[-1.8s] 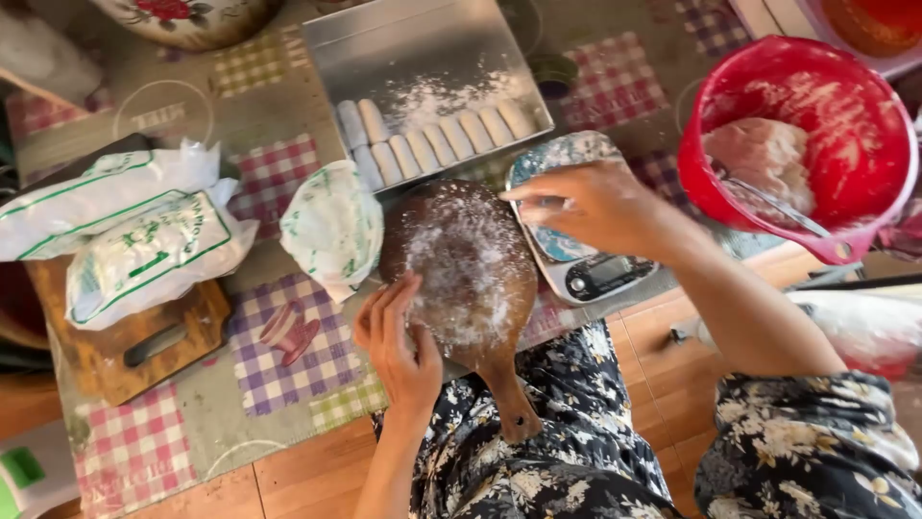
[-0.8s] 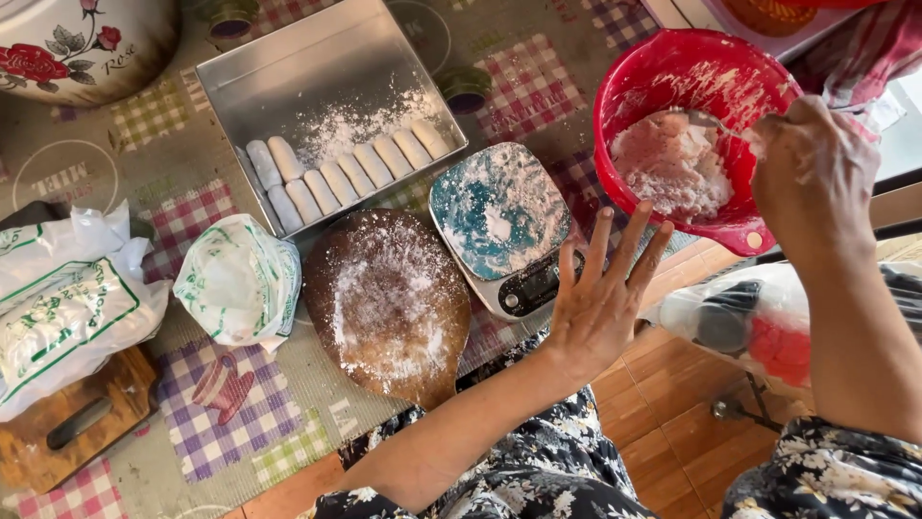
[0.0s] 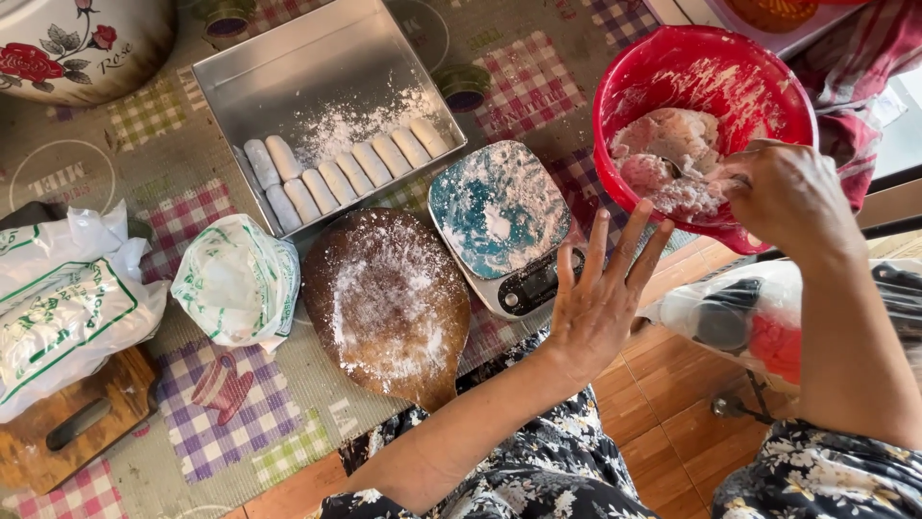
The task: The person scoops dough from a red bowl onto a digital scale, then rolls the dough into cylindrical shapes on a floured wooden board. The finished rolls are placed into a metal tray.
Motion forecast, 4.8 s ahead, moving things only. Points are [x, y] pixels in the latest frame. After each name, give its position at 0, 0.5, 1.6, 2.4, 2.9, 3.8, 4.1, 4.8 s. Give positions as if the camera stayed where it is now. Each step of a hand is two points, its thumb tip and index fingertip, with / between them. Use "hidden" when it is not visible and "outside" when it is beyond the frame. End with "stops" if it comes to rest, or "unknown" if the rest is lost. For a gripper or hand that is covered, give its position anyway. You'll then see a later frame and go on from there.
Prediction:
metal spoon: [713, 177] [708, 170] [561, 234] [659, 179] [715, 163] [581, 237] [586, 242] [704, 179]
dough piece (smooth roll): [651, 173] [633, 135] [503, 208] [493, 217] stops
left hand: [616, 309]/[662, 225] [535, 258]/[568, 187] [459, 286]/[497, 214] [438, 261]/[467, 218] [440, 261]/[468, 218] [459, 265]/[504, 215] [462, 264]/[506, 216] [381, 334]/[388, 305]
right hand: [750, 194]/[717, 176] [737, 193]/[726, 172] [587, 253]/[576, 237] [681, 198]/[683, 176] [743, 214]/[746, 166] [618, 252]/[593, 238] [630, 259]/[612, 248] [737, 205]/[719, 172]

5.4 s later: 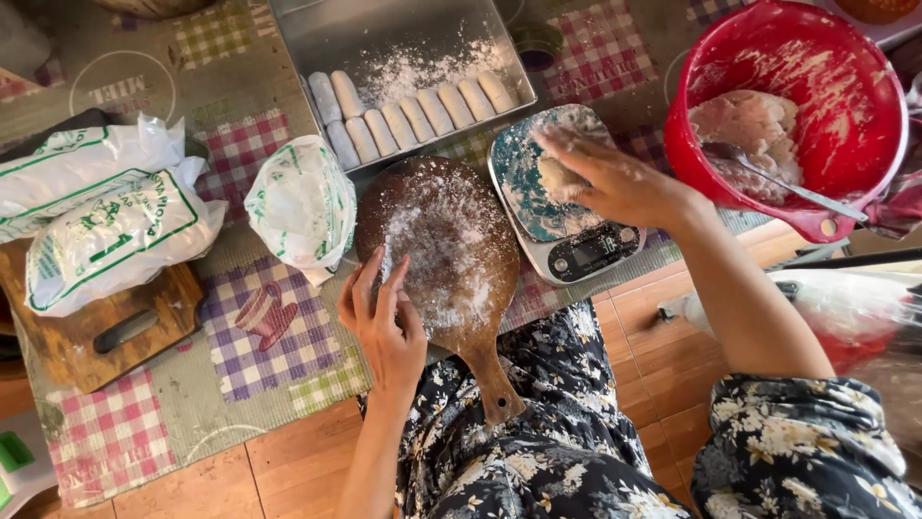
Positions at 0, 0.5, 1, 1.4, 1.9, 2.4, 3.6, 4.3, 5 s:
dough piece (smooth roll): [559, 174] [576, 154] [564, 185] [561, 179] [557, 169] [557, 169] [557, 169] [574, 173] [439, 214]
left hand: [398, 297]/[406, 259] [396, 294]/[405, 261] [395, 296]/[404, 259] [396, 295]/[402, 257] [395, 293]/[400, 253] [374, 288]/[362, 249] [365, 296]/[352, 252] stops
right hand: [559, 191]/[540, 139] [576, 170]/[571, 136] [553, 199]/[550, 173] [580, 197]/[530, 172] [534, 187]/[532, 115] [318, 212]/[315, 227] [449, 243]/[426, 231] [602, 191]/[536, 149] [442, 209]/[413, 178]

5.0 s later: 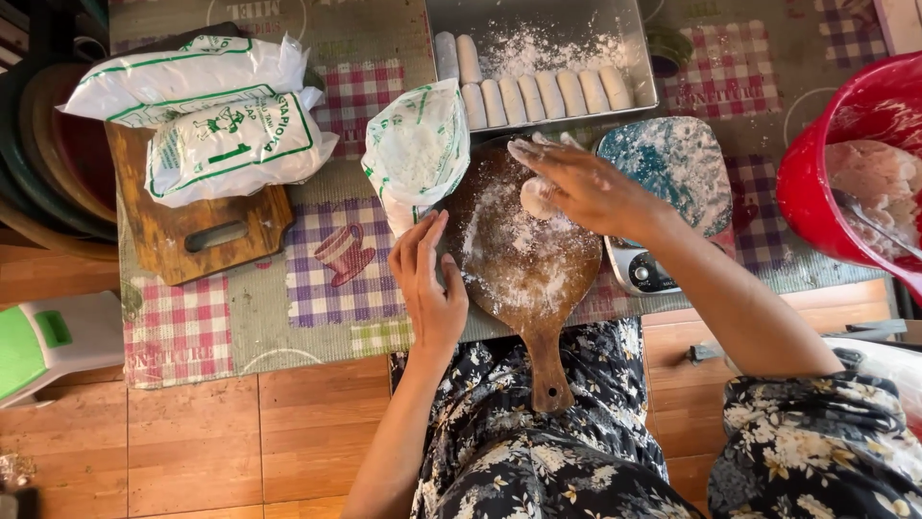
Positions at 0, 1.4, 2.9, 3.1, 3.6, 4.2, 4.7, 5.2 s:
dough piece (smooth roll): [540, 198] hidden [545, 224] [549, 221] [522, 220] [521, 218] [520, 216] [538, 218]
right hand: [544, 193]/[521, 157] [526, 241]/[491, 189] [572, 215]/[566, 224] [574, 207]/[560, 215] [537, 212]/[514, 169] [518, 255]/[483, 197] [531, 233]/[510, 178] [566, 212]/[547, 222]

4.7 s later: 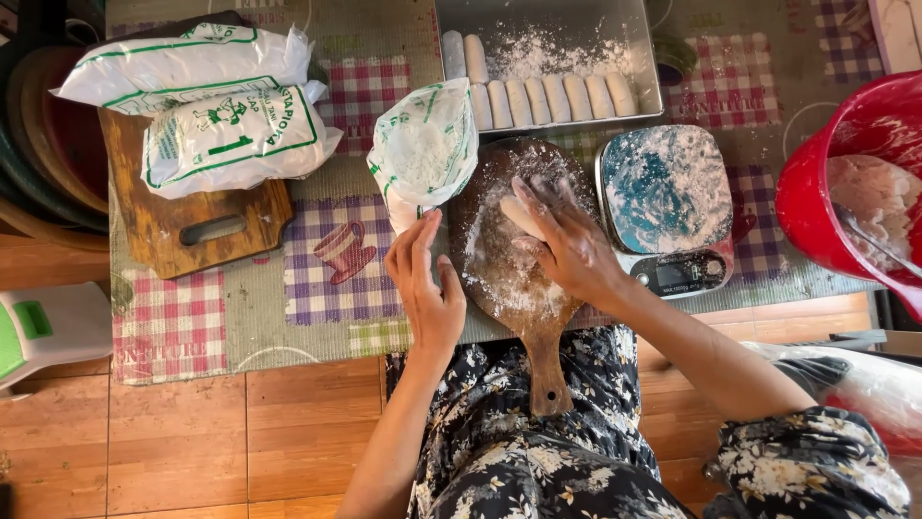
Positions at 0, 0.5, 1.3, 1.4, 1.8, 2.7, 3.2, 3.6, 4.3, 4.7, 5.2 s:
dough piece (smooth roll): [524, 218] [542, 220] [540, 222] [530, 222] [532, 221] [537, 219] [555, 225] [570, 230] [561, 214] [556, 216] [551, 219]
right hand: [535, 235]/[516, 179] [570, 215]/[550, 224] [561, 232]/[551, 227] [550, 228]/[529, 212] [511, 276]/[484, 221] [558, 224]/[526, 165] [531, 229]/[517, 205] [561, 245]/[554, 222] [571, 224]/[551, 206] [534, 250]/[499, 187] [529, 261]/[496, 210]

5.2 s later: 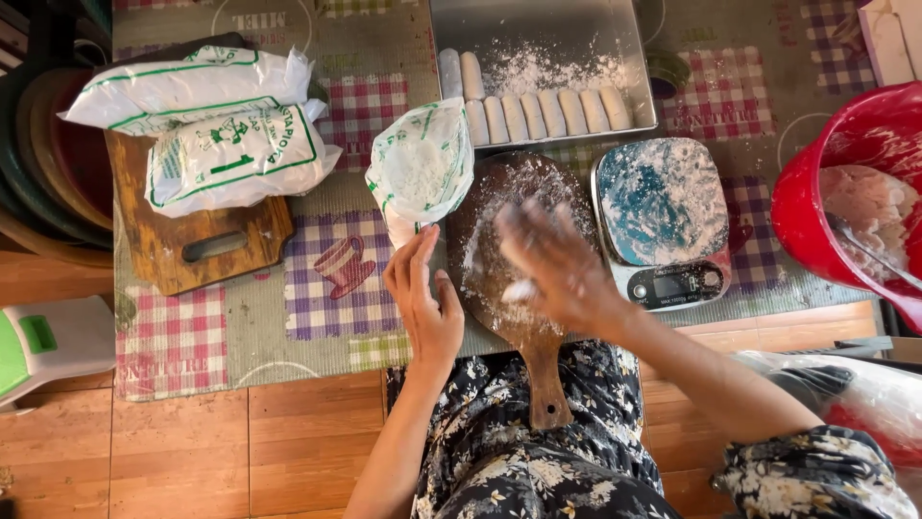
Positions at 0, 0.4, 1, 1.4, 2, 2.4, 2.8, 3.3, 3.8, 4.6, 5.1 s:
metal spoon: [879, 259] [879, 259] [879, 259] [879, 259] [879, 259] [879, 259] [879, 259] [879, 259] [869, 250] [853, 236] [894, 202]
dough piece (smooth roll): [547, 232] [543, 233] [561, 236] [563, 238] [515, 52] [493, 68] stops
left hand: [434, 277]/[436, 229] [434, 278]/[437, 231] [435, 278]/[437, 230] [436, 277]/[438, 230] [438, 270]/[438, 235] [440, 274]/[439, 237] [440, 273]/[438, 236] [441, 273]/[437, 235] [447, 267]/[452, 233] [748, 303]/[856, 246] [717, 295]/[854, 249]
right hand: [526, 274]/[492, 225] [547, 233]/[541, 184] [563, 243]/[558, 210] [564, 253]/[555, 220] [515, 56]/[507, 35] [482, 68]/[500, 43] [503, 47]/[517, 64] [494, 54]/[496, 38] [672, 86]/[640, 69] [882, 249]/[867, 226] outside/[918, 213]

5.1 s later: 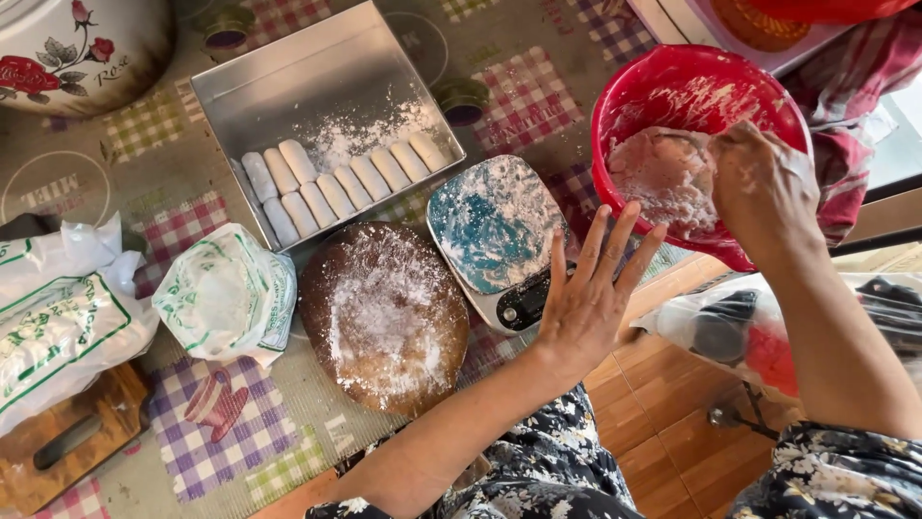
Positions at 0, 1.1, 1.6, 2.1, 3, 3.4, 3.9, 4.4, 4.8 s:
metal spoon: [706, 150] [683, 171] [696, 195] [637, 188] [578, 211] [709, 176] [750, 138] [583, 223] [574, 233]
dough piece (rough lump): hidden hidden [640, 188] [573, 177] [500, 223] stops
left hand: [580, 299]/[659, 226] [578, 298]/[656, 227] [581, 292]/[647, 228] [444, 256]/[441, 189] [453, 300]/[493, 240] [447, 287]/[479, 220] [441, 293]/[473, 223] [446, 293]/[489, 229] [453, 294]/[501, 234]
right hand: [736, 158]/[719, 160] [743, 186]/[732, 210] [702, 208]/[702, 197] [641, 203]/[639, 188] [589, 226]/[581, 216] [735, 168]/[723, 181] [776, 128]/[763, 138] [624, 235]/[617, 230] [598, 254]/[608, 252]

